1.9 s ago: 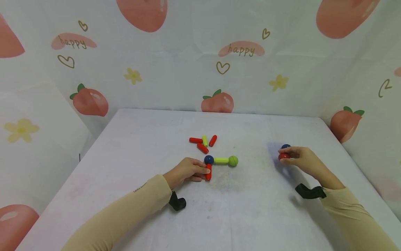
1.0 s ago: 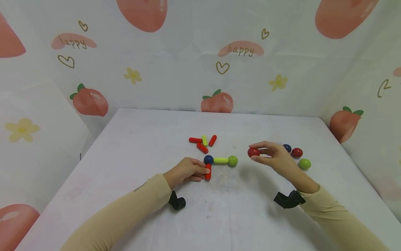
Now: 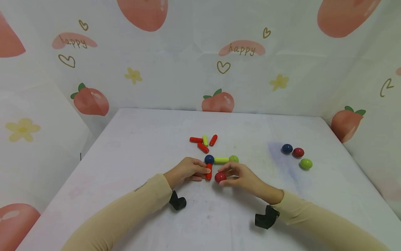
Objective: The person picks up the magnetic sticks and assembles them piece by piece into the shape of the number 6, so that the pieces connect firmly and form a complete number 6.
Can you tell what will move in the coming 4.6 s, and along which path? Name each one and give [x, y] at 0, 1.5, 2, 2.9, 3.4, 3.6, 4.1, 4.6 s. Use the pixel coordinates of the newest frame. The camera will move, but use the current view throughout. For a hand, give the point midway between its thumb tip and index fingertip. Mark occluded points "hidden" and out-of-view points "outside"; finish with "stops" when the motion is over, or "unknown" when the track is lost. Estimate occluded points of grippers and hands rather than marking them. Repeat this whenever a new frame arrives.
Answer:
red magnetic ball: [221, 178] [210, 184] stops
right hand: [218, 178] [208, 185] [208, 184] stops

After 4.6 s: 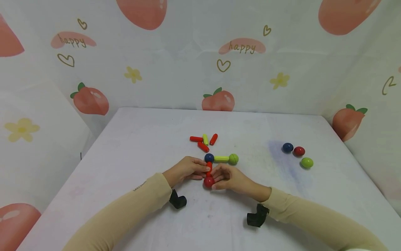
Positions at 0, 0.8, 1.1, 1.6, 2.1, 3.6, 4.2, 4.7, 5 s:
left hand: [207, 168] [207, 168] [207, 168] [207, 168] [208, 168] [192, 131] [194, 139] [194, 140] [192, 137]
right hand: [210, 182] [224, 166] [233, 154] [232, 157] [230, 159] stops

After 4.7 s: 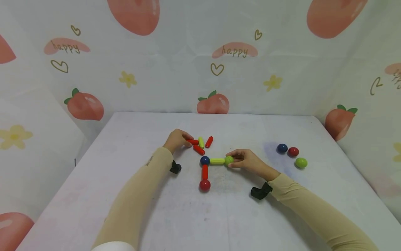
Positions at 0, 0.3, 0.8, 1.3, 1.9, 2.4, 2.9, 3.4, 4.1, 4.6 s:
red magnetic stick: [192, 142] [190, 138] [195, 136] [196, 151] [190, 168] [193, 190] [200, 201] [205, 202] [204, 195] [204, 196]
left hand: [190, 143] [188, 140] [192, 138] [193, 152] [189, 170] [193, 191] [200, 201] [205, 202] [203, 195] [204, 195]

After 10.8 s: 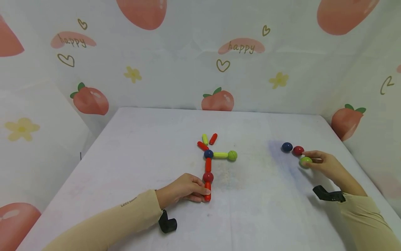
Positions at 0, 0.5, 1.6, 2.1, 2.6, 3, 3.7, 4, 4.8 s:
green magnetic ball: [306, 162] [306, 162] [275, 157] [246, 166] [224, 184] [215, 198] [211, 207] [209, 207] [207, 207]
right hand: [302, 159] [302, 161] [271, 157] [242, 168] [220, 185] [212, 200] [209, 209] stops

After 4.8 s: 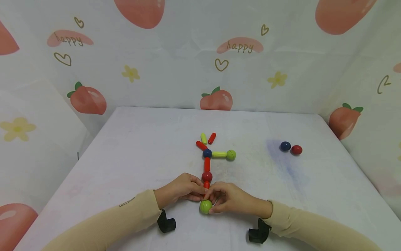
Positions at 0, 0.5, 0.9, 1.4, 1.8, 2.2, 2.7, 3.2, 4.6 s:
red magnetic stick: [212, 138] [212, 138] [212, 138] [212, 138] [212, 138] [212, 138] [212, 138] [213, 138] [221, 133]
right hand: [205, 208] [206, 207] [212, 180] [227, 131] [218, 121] [211, 129] [212, 134] [210, 138] [222, 135]

